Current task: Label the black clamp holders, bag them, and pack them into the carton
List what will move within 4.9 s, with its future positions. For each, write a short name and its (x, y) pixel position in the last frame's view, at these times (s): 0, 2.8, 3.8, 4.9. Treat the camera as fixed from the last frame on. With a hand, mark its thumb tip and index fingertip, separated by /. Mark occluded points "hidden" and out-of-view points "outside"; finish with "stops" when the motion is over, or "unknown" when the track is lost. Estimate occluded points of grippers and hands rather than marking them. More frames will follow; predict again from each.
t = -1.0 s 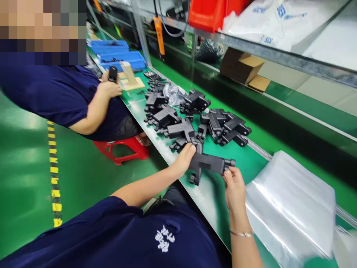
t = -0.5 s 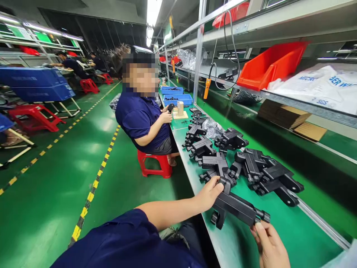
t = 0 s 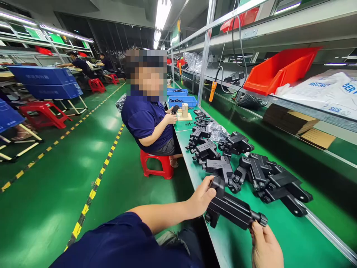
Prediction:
black clamp holder: (230, 207) outside outside outside
left hand: (215, 190)/(219, 182) outside outside outside
right hand: (252, 219)/(247, 220) outside outside outside

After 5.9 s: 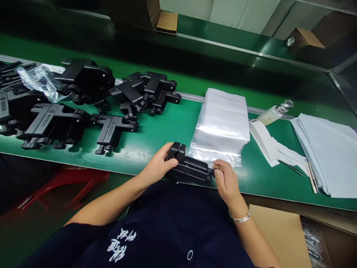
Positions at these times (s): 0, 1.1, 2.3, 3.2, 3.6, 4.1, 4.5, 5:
black clamp holder: (188, 165) (189, 158) (191, 157) (192, 158) (192, 157) (191, 157) (190, 157) (185, 143)
left hand: (178, 159)/(180, 147) (175, 145)/(178, 140) (180, 154)/(178, 141) (180, 151)/(179, 141) (177, 144)/(180, 141) (178, 154)/(176, 140) (176, 147)/(177, 139) (164, 126)/(175, 133)
right hand: (215, 168)/(210, 162) (208, 163)/(208, 157) (214, 156)/(211, 158) (213, 155)/(210, 160) (214, 159)/(214, 155) (213, 157)/(211, 157) (212, 158)/(210, 156) (197, 177)/(196, 161)

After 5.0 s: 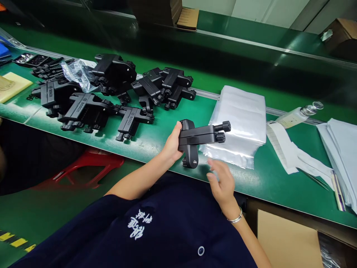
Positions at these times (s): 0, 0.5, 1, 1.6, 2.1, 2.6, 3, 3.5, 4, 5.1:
black clamp holder: (198, 138) (216, 160) (218, 159) (210, 158) (197, 158) (192, 150) (181, 143) (188, 144) (188, 144) (213, 155)
white label backing strip: (282, 147) (282, 147) (282, 147) (282, 147) (282, 147) (282, 147) (283, 147) (281, 173) (281, 182) (281, 182)
left hand: (179, 119)/(188, 128) (210, 160)/(215, 133) (203, 171)/(209, 134) (192, 145)/(200, 153) (193, 137)/(198, 149) (193, 137)/(193, 135) (183, 133)/(179, 128) (250, 166)/(250, 157) (189, 127)/(190, 121) (203, 157)/(201, 140)
right hand: (208, 172)/(208, 157) (229, 155)/(216, 156) (233, 167)/(229, 157) (230, 163)/(228, 159) (203, 173)/(213, 163) (234, 165)/(240, 148) (298, 145)/(296, 143) (290, 170)/(282, 170) (246, 158)/(246, 148) (238, 164)/(236, 158)

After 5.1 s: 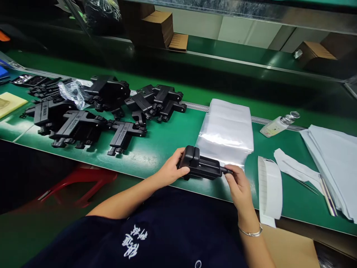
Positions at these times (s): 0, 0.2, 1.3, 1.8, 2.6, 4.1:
left hand: (190, 168)/(190, 151) (191, 182)/(194, 160) (181, 166)/(181, 153) (185, 167)/(188, 153) (183, 154)/(188, 151) (179, 159)/(183, 149)
right hand: (227, 174)/(224, 167) (230, 177)/(231, 168) (234, 170)/(222, 167) (227, 173)/(221, 168) (217, 174)/(215, 170) (215, 166)/(211, 165)

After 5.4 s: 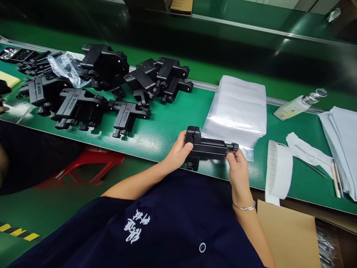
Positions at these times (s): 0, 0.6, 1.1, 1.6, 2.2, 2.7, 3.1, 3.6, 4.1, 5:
black clamp holder: (206, 148) (202, 140) (204, 136) (220, 158) (219, 153) (208, 152) (199, 151) (196, 136) stops
white label backing strip: (279, 170) (279, 170) (279, 170) (279, 170) (279, 170) (279, 170) (279, 170) (275, 173) (252, 176) (268, 167)
small printed label: hidden hidden hidden hidden hidden hidden hidden hidden (266, 154) (320, 140)
left hand: (191, 142)/(194, 132) (184, 126)/(191, 127) (187, 122)/(196, 126) (214, 140)/(220, 130) (202, 151)/(206, 130) (193, 137)/(202, 146) (196, 134)/(198, 144) (182, 124)/(178, 112) (274, 163)/(270, 152) (241, 154)/(245, 141)
right hand: (227, 151)/(224, 150) (230, 155)/(218, 152) (222, 164)/(228, 146) (233, 152)/(219, 149) (242, 164)/(234, 150) (224, 159)/(226, 155) (203, 166)/(209, 153) (292, 153)/(290, 147) (270, 171)/(274, 159) (297, 148)/(311, 146)

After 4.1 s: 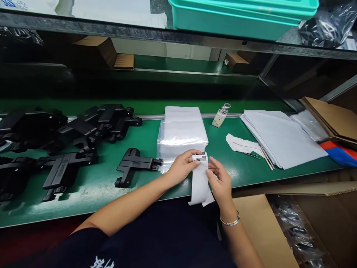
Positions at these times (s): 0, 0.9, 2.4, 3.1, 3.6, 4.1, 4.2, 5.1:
black clamp holder: (136, 164) (136, 164) (126, 178) (121, 177) (130, 177) (129, 181) (128, 179) (199, 164)
white label backing strip: (201, 180) (219, 166) (227, 155) stops
small printed label: (200, 158) (235, 134) (148, 179) (144, 180) (146, 181) (147, 181) (144, 181) (210, 169)
left hand: (203, 162)/(203, 155) (182, 165)/(186, 153) (138, 176)/(145, 167) (134, 177)/(139, 167) (141, 193)/(150, 184) (110, 167)/(124, 159) (109, 164)/(120, 161) (176, 177)/(179, 178)
right hand: (207, 170)/(207, 159) (227, 144)/(234, 139) (150, 173)/(154, 179) (149, 173)/(153, 179) (159, 178)/(156, 167) (156, 184)/(149, 169) (155, 185)/(145, 179) (213, 182)/(211, 171)

